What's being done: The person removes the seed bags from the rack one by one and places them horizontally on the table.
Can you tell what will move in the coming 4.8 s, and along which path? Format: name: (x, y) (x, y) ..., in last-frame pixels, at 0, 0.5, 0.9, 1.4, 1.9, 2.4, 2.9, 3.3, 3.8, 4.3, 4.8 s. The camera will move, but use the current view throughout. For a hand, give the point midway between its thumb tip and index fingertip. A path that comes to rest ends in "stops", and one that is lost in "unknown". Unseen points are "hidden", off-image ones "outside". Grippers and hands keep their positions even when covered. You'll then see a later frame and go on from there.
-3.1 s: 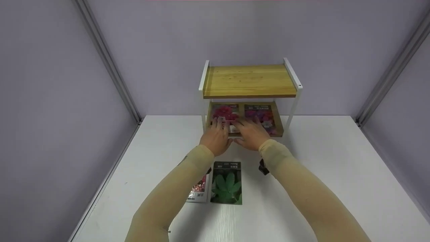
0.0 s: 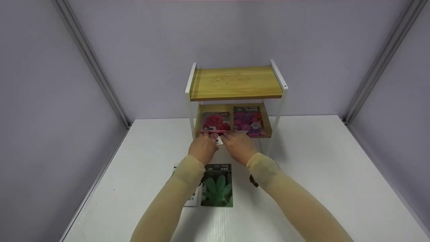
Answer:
pink and white seed bag with red flowers: (216, 128) (217, 134) (216, 141) (217, 147) (218, 152) (219, 158) (226, 164) (234, 168) (243, 171) (248, 173) (252, 175)
left hand: (214, 144) (215, 149) (213, 156) (213, 164) (214, 170) (217, 178) (222, 184) (229, 186) (236, 189) (242, 191) (246, 193)
right hand: (223, 140) (223, 147) (223, 155) (225, 163) (227, 165) (231, 172) (238, 177) (247, 180) (255, 183) (261, 186) (265, 189)

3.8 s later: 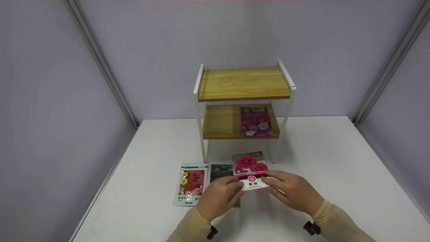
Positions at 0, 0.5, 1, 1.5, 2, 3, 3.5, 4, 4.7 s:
pink and white seed bag with red flowers: (251, 171) (256, 173) (260, 176) (260, 179) (259, 183) stops
left hand: (244, 189) (250, 191) (253, 194) (253, 196) (250, 197) (247, 202) (247, 203) (246, 204) (252, 194)
right hand: (263, 184) (269, 187) (273, 190) (273, 194) (270, 198) (267, 201) (268, 204) (269, 205) (270, 184)

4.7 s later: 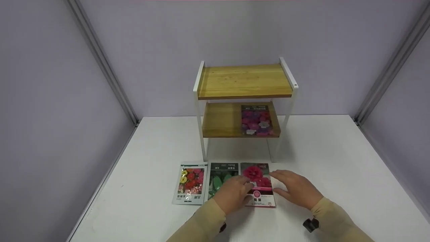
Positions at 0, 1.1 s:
left hand: (252, 193) (252, 137)
right hand: (271, 183) (254, 136)

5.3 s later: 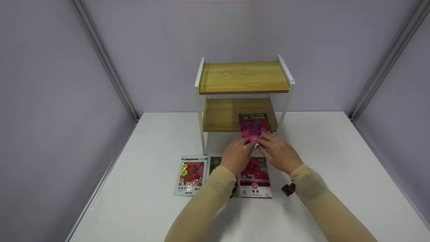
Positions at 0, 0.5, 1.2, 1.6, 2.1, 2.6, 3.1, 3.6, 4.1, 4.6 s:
dark seed bag with pink and purple flowers: (255, 130) (258, 136) (260, 145) (263, 150) (266, 155) (272, 164) (281, 170) (286, 176) stops
left hand: (253, 145) (256, 150) (258, 162) (260, 168) (263, 175) (269, 184) (277, 191) (283, 196) (281, 196) (276, 195)
right hand: (257, 144) (261, 150) (266, 162) (269, 167) (274, 174) (280, 184) (289, 189) (296, 194) stops

